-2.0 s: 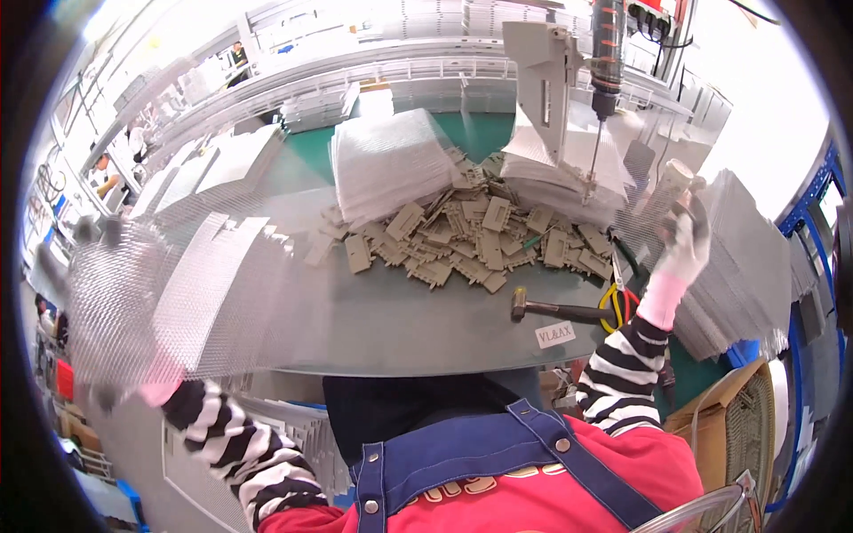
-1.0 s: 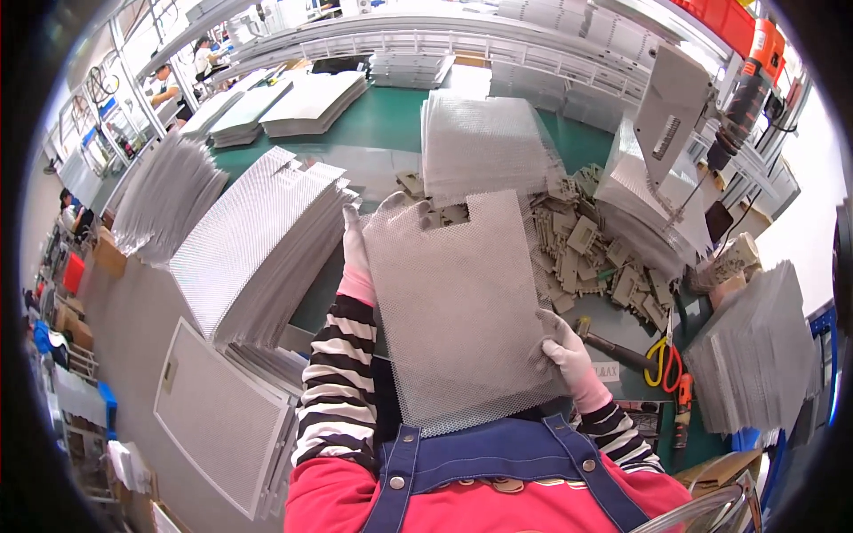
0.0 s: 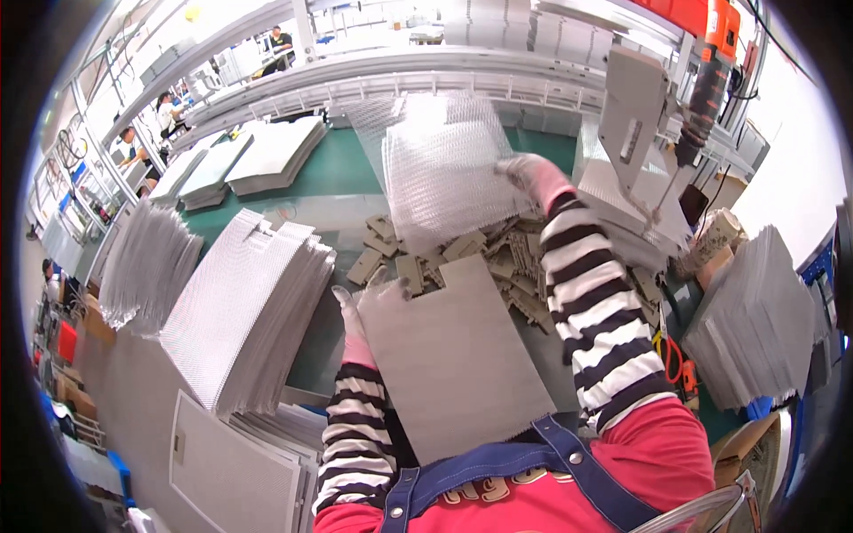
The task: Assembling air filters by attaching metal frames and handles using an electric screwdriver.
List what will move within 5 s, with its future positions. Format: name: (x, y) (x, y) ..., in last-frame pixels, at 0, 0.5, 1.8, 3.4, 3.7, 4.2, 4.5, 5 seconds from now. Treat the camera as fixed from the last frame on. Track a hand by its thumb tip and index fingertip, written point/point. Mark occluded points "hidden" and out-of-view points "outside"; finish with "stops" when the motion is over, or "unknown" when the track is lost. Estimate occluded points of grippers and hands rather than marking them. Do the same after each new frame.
fine metal mesh sheet: (440, 171) (444, 370) (442, 357) hidden hidden hidden hidden hidden
fine metal mesh sheet: (633, 180) (633, 180) (633, 180) (634, 196) (500, 327) (446, 352) hidden hidden
coarse metal mesh sheet: (770, 309) (770, 309) (770, 309) (770, 309) (770, 309) (770, 309) (770, 309) (772, 292)
left hand: (329, 290)/(379, 275) (326, 287)/(373, 269) (322, 287)/(367, 272) (327, 278)/(373, 273) (308, 283)/(352, 266) unknown
right hand: (489, 163)/(495, 149) (525, 361)/(511, 334) (516, 364)/(505, 334) (667, 237)/(671, 217) (551, 340)/(542, 315) (523, 361)/(514, 337) (547, 360)/(546, 326) (793, 331)/(813, 323)

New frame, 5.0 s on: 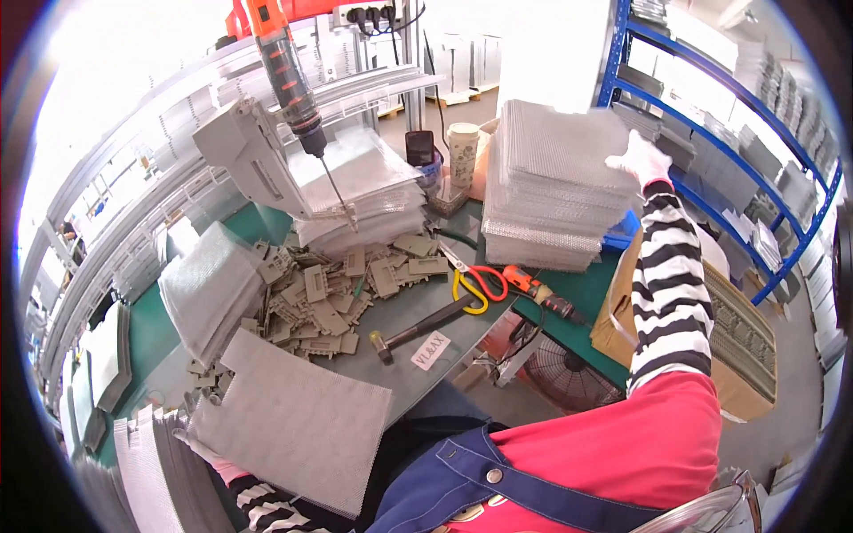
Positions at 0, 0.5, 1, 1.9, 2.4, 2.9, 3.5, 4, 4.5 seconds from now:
notched metal mesh filter panel: hidden hidden hidden hidden hidden (307, 407) (262, 404) (319, 415) (319, 390)
coarse metal mesh sheet: (566, 147) (576, 148) (579, 140) (591, 149) (635, 105) (316, 403) hidden hidden hidden
right hand: (613, 159)/(634, 134) (628, 157)/(656, 136) (645, 146)/(642, 141) (642, 170)/(660, 156) (658, 106)/(657, 82) (367, 377)/(352, 347) (357, 388)/(356, 371) (434, 422)/(426, 415) (410, 279)/(390, 272)

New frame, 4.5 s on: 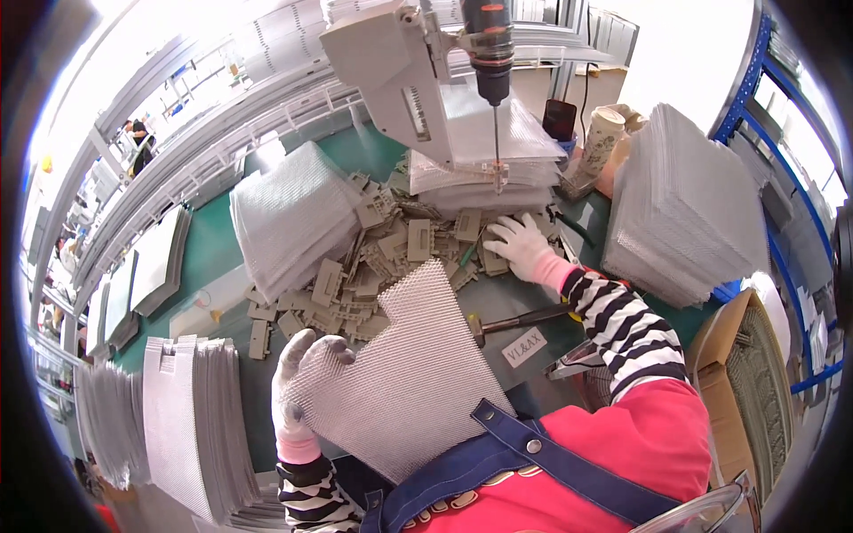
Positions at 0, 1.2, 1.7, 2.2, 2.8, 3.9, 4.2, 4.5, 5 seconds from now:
notched metal mesh filter panel: (407, 380) (387, 381) (382, 389) (385, 382) (384, 378) (390, 394) (376, 385) (385, 389) (398, 388)
beige plastic filter handle: (513, 243) (341, 281) (336, 303) (346, 297) (339, 308) (380, 347) (338, 320) (361, 328) (372, 317)
left hand: (296, 416)/(306, 332) (264, 369)/(311, 310) (313, 346)/(304, 319) (316, 339)/(314, 331) (311, 330)/(310, 311) (319, 384)/(318, 344) (284, 355)/(276, 333) (293, 365)/(284, 339) (283, 336)/(308, 330)
right hand: (510, 259)/(490, 246) (359, 270)/(364, 272) (353, 289)/(359, 290) (356, 284)/(356, 282) (360, 287)/(338, 274) (385, 348)/(364, 344) (275, 183)/(256, 173) (313, 94)/(309, 78) (282, 78)/(280, 70)

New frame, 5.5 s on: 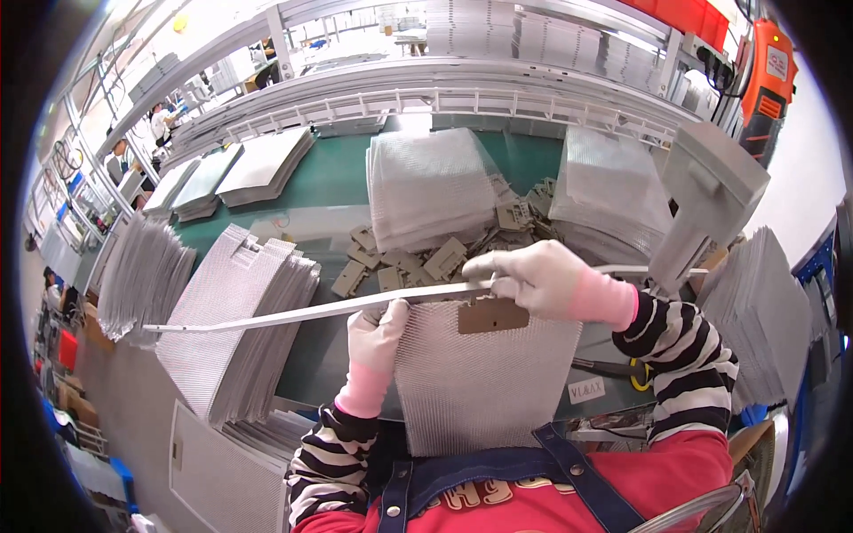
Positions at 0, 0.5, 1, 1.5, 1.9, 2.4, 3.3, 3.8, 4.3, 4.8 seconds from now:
notched metal mesh filter panel: (485, 373) (481, 370) (497, 377) (488, 367) (484, 372) (483, 390) (468, 381) (462, 371) (476, 362) (474, 359)
beige plastic filter handle: (493, 314) (504, 320) (514, 321) (487, 317) (478, 322) (456, 350) (468, 305) (460, 290) (489, 292) (490, 286)
aluminum frame strip: (426, 293) (410, 300) (460, 298) (491, 294) (483, 302) (484, 318) (455, 279) (450, 266) (473, 264) (478, 261)
left hand: (401, 301)/(411, 308) (423, 310)/(421, 293) (414, 335)/(402, 307) (408, 340)/(395, 318) (423, 333)/(405, 313) (449, 340)/(422, 325) (359, 331)/(352, 336) (355, 346)/(361, 343) (366, 336)/(372, 334) (381, 377)/(384, 373)
right hand: (497, 287)/(473, 270) (492, 302)/(464, 284) (514, 313)/(500, 294) (577, 296)/(577, 290) (567, 304)/(568, 295) (553, 381)/(552, 367) (554, 412)/(552, 403) (554, 407)/(555, 397) (566, 412)/(566, 398) (561, 408)/(562, 394)

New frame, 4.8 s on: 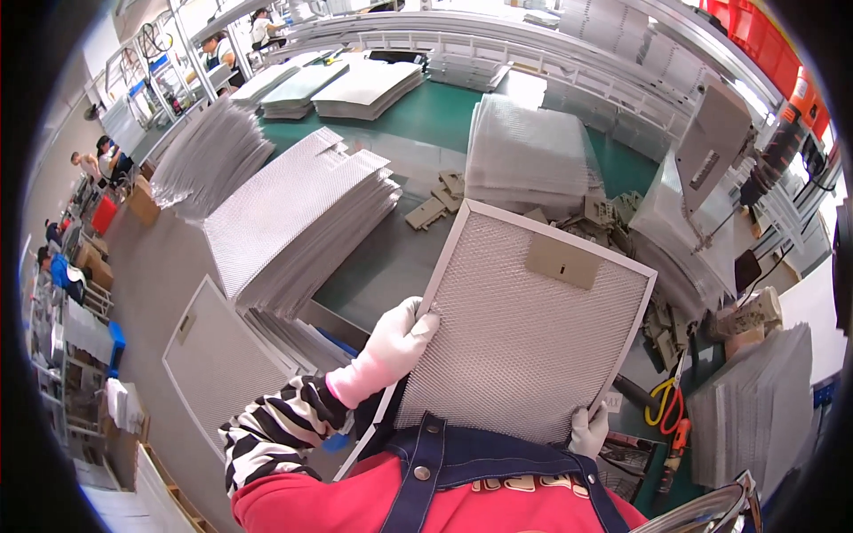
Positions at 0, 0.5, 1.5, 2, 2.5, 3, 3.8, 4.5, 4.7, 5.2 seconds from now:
notched metal mesh filter panel: (522, 326) (523, 321) (524, 243) (480, 358) (493, 377) (489, 369) (497, 370) (563, 258) (604, 304) (543, 394)
beige plastic filter handle: (562, 263) (557, 258) (436, 192) (397, 351) (399, 359) (380, 373) (385, 376) (494, 385) (618, 438) (617, 433)
aluminum frame strip: (560, 236) (555, 231) (408, 176) (379, 353) (378, 364) (365, 376) (373, 386) (641, 376) (699, 284) (546, 314)
left hand: (433, 310)/(435, 308) (421, 349)/(427, 341) (514, 375)/(511, 368) (443, 288)/(431, 264) (519, 312)/(524, 298) (527, 312)/(519, 288) (552, 315)/(558, 291) (396, 121)/(412, 106) (419, 278)/(431, 271) (513, 328)/(517, 305)

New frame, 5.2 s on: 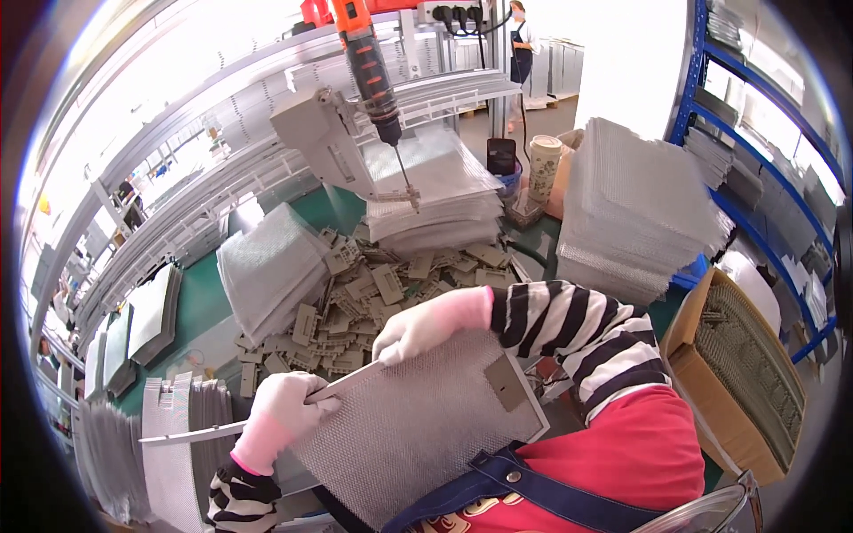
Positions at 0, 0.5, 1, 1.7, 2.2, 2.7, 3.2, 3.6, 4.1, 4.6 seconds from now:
notched metal mesh filter panel: (413, 424) (408, 431) (409, 433) (403, 426) (398, 389) (292, 382) (378, 389) (371, 386) (407, 381) (408, 389)
beige plastic filter handle: (507, 382) (497, 379) (493, 380) (488, 389) (506, 391) (343, 432) (427, 448) (413, 445) (433, 438) (424, 441)
aluminum frame strip: (349, 378) (337, 385) (323, 402) (318, 401) (281, 310) (382, 283) (406, 268) (345, 323) (340, 346) (344, 355)
left hand: (336, 411)/(327, 392) (299, 420)/(298, 403) (315, 442)/(304, 432) (322, 437)/(312, 424) (214, 433)/(178, 416) (211, 419)/(210, 410) (286, 381)/(291, 376) (224, 338)/(240, 322) (256, 325)/(290, 354) (344, 384)/(317, 356)
right hand: (381, 364)/(381, 365) (378, 377)/(384, 371) (337, 395)/(361, 394) (334, 399)/(340, 392) (374, 315)/(369, 313) (336, 360)/(320, 334) (419, 309)/(418, 261) (427, 304)/(411, 289) (373, 347)/(354, 342) (374, 358)/(361, 345)

